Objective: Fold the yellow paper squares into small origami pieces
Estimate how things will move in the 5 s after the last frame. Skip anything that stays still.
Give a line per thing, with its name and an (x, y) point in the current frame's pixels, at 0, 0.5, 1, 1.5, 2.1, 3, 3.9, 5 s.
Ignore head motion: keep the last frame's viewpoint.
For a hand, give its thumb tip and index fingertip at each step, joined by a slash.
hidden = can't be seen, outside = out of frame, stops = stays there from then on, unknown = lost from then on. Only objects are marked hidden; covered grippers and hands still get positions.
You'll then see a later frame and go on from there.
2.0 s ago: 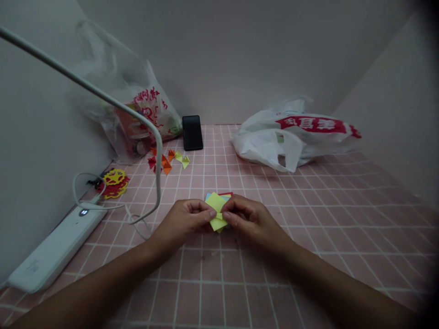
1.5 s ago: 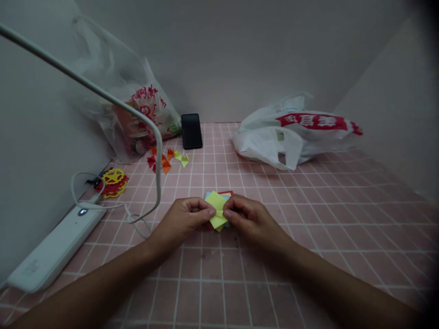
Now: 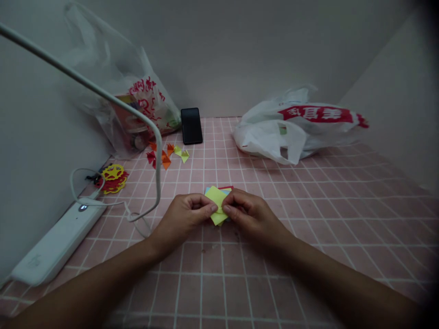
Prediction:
yellow folded paper square: (219, 214) (219, 214) (220, 213) (220, 212) (220, 212) (217, 203) (221, 202) (221, 203)
left hand: (219, 207)/(218, 212) (219, 208)/(221, 215) (220, 206)/(220, 211) (220, 207)/(219, 209) (220, 208)/(219, 210) (220, 205)/(213, 203) (222, 204)/(214, 205) (227, 210)/(220, 207)
right hand: (224, 206)/(224, 215) (223, 208)/(226, 216) (227, 207)/(228, 215) (226, 204)/(228, 214) (225, 207)/(230, 214) (226, 209)/(224, 215) (230, 205)/(232, 210) (226, 208)/(228, 212)

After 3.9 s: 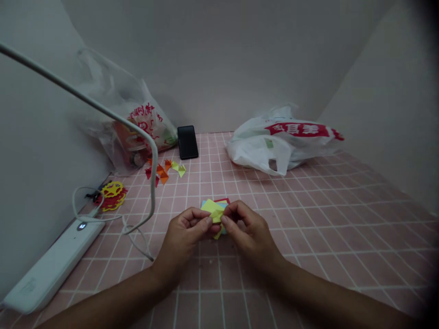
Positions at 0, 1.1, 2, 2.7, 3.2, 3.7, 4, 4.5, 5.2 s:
right hand: (224, 218)/(225, 223) (220, 220)/(223, 225) (215, 219)/(223, 224) (216, 219)/(225, 225) (214, 220)/(223, 226) (214, 220)/(222, 225) (214, 222)/(222, 226) (215, 221)/(223, 226) (221, 219)/(223, 221)

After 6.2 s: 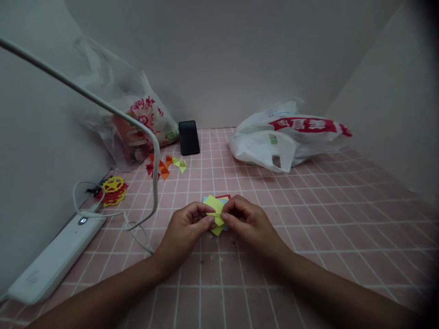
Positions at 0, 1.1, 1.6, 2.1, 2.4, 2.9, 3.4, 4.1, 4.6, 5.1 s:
right hand: (223, 215)/(225, 219) (222, 217)/(222, 221) (225, 216)/(226, 222) (224, 217)/(227, 223) (224, 218)/(227, 224) (222, 212)/(228, 216) (218, 218)/(225, 226) (219, 223)/(224, 232) stops

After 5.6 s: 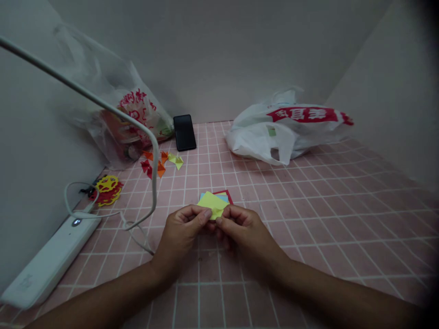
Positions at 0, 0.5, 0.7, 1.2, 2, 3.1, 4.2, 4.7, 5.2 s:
left hand: (213, 211)/(212, 219) (213, 212)/(210, 217) (212, 211)/(209, 214) (214, 213)/(212, 214) (214, 216)/(215, 213) (214, 220)/(217, 215) (213, 211)/(213, 217) stops
right hand: (215, 220)/(222, 229) (212, 219)/(221, 230) (214, 217)/(222, 227) (219, 212)/(222, 208) (218, 212)/(220, 216) (222, 212)/(216, 220) (222, 211)/(219, 223) stops

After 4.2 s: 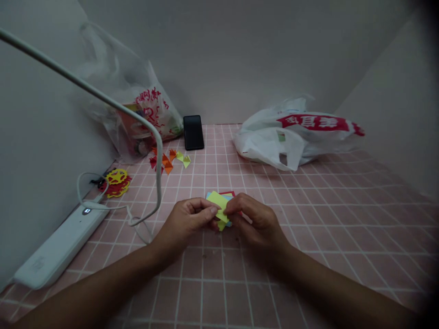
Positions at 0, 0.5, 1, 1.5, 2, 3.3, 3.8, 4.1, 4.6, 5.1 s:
left hand: (222, 209)/(222, 215) (222, 210)/(221, 214) (223, 211)/(221, 216) (221, 210)/(219, 216) (220, 207)/(218, 213) (220, 214)/(220, 218) (217, 203)/(214, 207) (217, 203)/(214, 207) (221, 210)/(220, 212) (222, 211)/(218, 209)
right hand: (231, 210)/(228, 221) (231, 211)/(228, 221) (231, 213)/(227, 223) (231, 214)/(226, 224) (230, 209)/(224, 212) (227, 212)/(229, 221) (228, 211)/(229, 212) (226, 213)/(229, 216) (226, 212)/(229, 219) (229, 205)/(234, 212)

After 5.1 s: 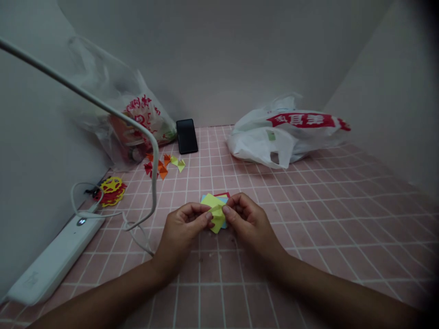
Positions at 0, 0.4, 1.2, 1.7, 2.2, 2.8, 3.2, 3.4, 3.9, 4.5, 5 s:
yellow folded paper square: (217, 212) (215, 211) (216, 211) (214, 212) (214, 210) (213, 212) (214, 212) (214, 213) (217, 221) (216, 222) (220, 215)
left hand: (215, 214)/(212, 211) (213, 212)/(209, 212) (209, 214)/(213, 212) (210, 211)/(212, 213) (209, 214)/(210, 208) (207, 212)/(209, 215) (209, 213)/(207, 210) (212, 216)/(214, 212) (214, 216)/(215, 225) (212, 215)/(209, 228) (208, 212)/(214, 208)
right hand: (221, 207)/(227, 213) (216, 211)/(224, 215) (221, 210)/(224, 220) (221, 210)/(225, 217) (220, 212)/(223, 218) (220, 212)/(222, 219) (217, 213)/(220, 219) (217, 214)/(221, 223) (218, 212)/(225, 224) (220, 213)/(226, 224) (221, 204)/(230, 217)

